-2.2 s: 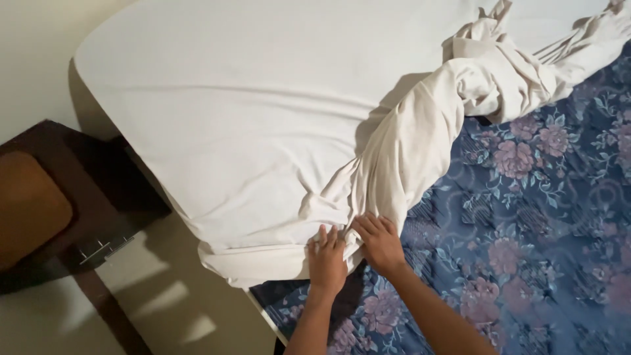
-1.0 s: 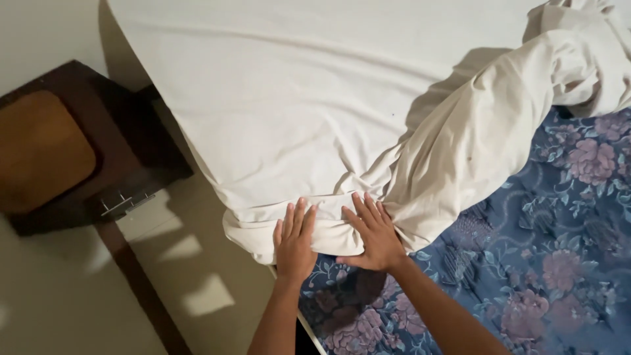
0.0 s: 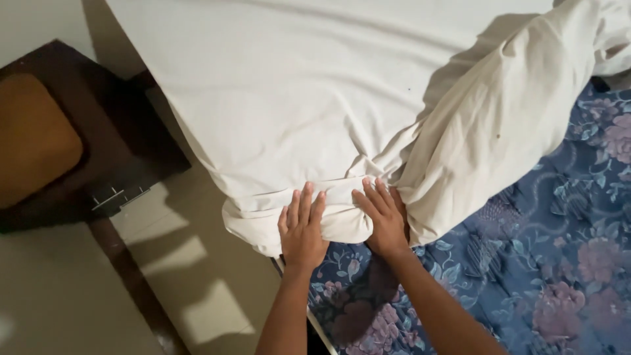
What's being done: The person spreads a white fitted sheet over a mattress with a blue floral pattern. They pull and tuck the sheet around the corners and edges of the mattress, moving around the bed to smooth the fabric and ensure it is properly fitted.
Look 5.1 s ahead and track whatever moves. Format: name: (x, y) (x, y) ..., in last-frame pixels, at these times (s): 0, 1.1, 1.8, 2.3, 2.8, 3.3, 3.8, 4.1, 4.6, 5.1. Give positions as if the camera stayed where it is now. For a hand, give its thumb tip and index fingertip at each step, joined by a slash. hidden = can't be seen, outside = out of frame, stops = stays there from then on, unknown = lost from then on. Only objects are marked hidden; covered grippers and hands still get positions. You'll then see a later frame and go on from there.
white fitted sheet: (360, 99) (373, 102) (398, 98) (398, 87) (380, 89) (385, 89) (384, 86) (399, 80) (391, 86) (392, 99)
left hand: (317, 230)/(323, 193) (320, 262)/(320, 240) (389, 297)/(372, 244) (443, 272)/(415, 222) (396, 246)/(395, 217) (405, 247)/(410, 214) (418, 264)/(433, 234) (427, 277)/(427, 229) (422, 285)/(429, 262) (403, 308)/(411, 264)
right hand: (360, 215)/(356, 191) (380, 279)/(364, 244) (428, 298)/(437, 250) (466, 226)/(459, 198) (443, 209)/(417, 180) (453, 215)/(431, 190) (475, 255)/(467, 230) (469, 263)/(468, 218) (457, 287)/(447, 255) (422, 302)/(442, 255)

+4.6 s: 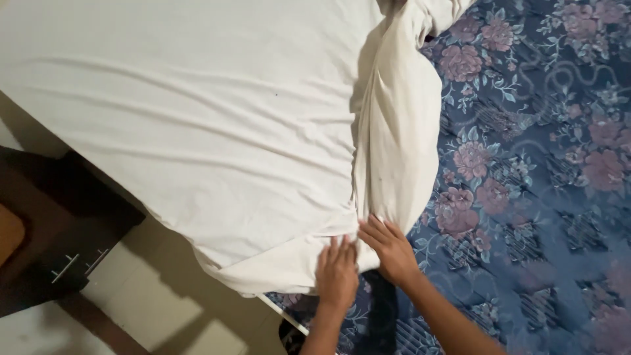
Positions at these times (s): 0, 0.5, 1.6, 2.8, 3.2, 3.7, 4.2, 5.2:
white fitted sheet: (251, 113) (253, 122) (261, 119) (270, 58) stops
left hand: (354, 265)/(351, 242) (339, 292)/(326, 252) (306, 309)/(304, 281) outside unknown
right hand: (379, 253)/(359, 229) (355, 279)/(350, 231) (339, 299)/(323, 271) outside unknown

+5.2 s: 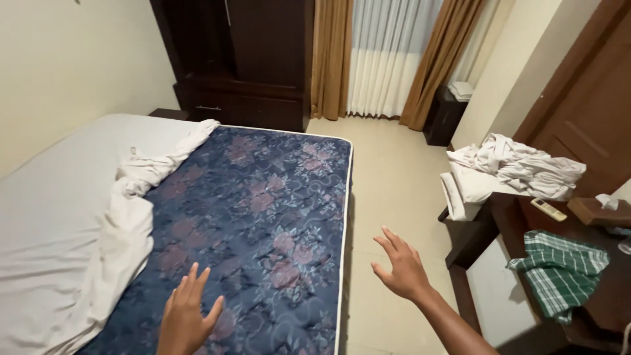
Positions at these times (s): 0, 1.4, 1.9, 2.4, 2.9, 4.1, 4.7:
left hand: (221, 299)/(205, 268) (384, 140)/(380, 124) (383, 120)/(378, 108) (373, 98)/(369, 87) (356, 82)/(352, 72) (314, 55)/(307, 49) (294, 57)/(284, 51)
right hand: (375, 265)/(376, 239) (470, 159)/(475, 146) (450, 134)/(453, 123) (437, 108)/(441, 98) (417, 96)/(421, 88) (355, 55)/(352, 48) (323, 52)/(319, 45)

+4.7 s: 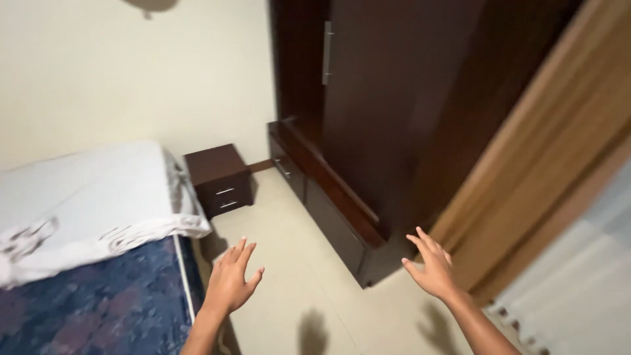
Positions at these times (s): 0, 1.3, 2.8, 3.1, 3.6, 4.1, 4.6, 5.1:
white fitted sheet: (89, 202) (89, 202) (89, 202) (89, 202) (92, 214) (96, 213) (95, 211) (93, 217)
left hand: (261, 269)/(252, 243) (83, 289)/(57, 276) (110, 244)/(94, 241) (124, 243)/(109, 229) (128, 238)/(123, 225) (128, 240)/(124, 231) (126, 239)/(125, 234) (127, 258)/(125, 253)
right hand: (405, 261)/(409, 236) (227, 193)/(221, 177) (145, 210)/(135, 202) (148, 229)/(136, 218) (146, 236)/(131, 225) (149, 235)/(132, 228) (146, 233)/(131, 229) (149, 247)/(130, 246)

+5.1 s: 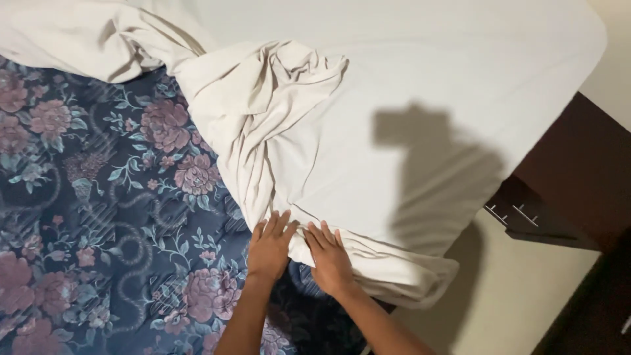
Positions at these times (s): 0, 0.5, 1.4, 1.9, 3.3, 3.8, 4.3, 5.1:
white fitted sheet: (345, 104) (355, 107) (353, 140) (349, 153) (340, 176) (341, 194) (353, 179) (349, 163)
left hand: (283, 242)/(295, 223) (351, 290)/(362, 233) (355, 324)/(372, 298) (337, 340)/(354, 317) (333, 342)/(346, 317) (350, 349)/(361, 322) (343, 346)/(360, 322) outside/(330, 332)
right hand: (314, 266)/(306, 230) (349, 297)/(365, 242) (376, 340)/(380, 304) outside/(363, 324) (350, 353)/(355, 325) outside/(366, 329) outside/(367, 327) outside/(335, 336)

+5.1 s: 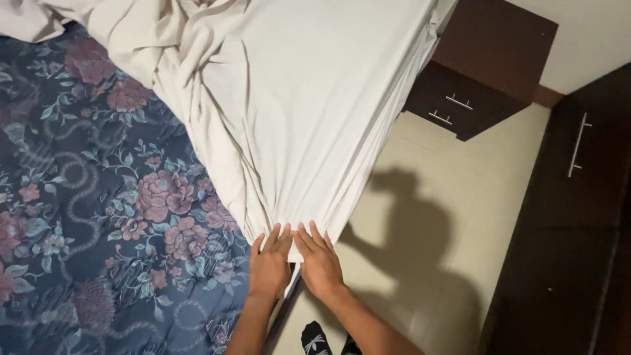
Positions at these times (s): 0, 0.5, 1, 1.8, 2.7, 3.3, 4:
white fitted sheet: (276, 89) (273, 93) outside outside outside outside (259, 17)
left hand: (283, 259)/(291, 231) (286, 270)/(289, 246) (233, 323)/(223, 288) outside outside (85, 105)/(70, 80) (153, 62)/(150, 32)
right hand: (305, 261)/(295, 230) (309, 269)/(294, 244) (322, 318)/(320, 272) outside/(200, 349) (183, 154)/(178, 107) (127, 81)/(119, 28) (169, 94)/(163, 53)

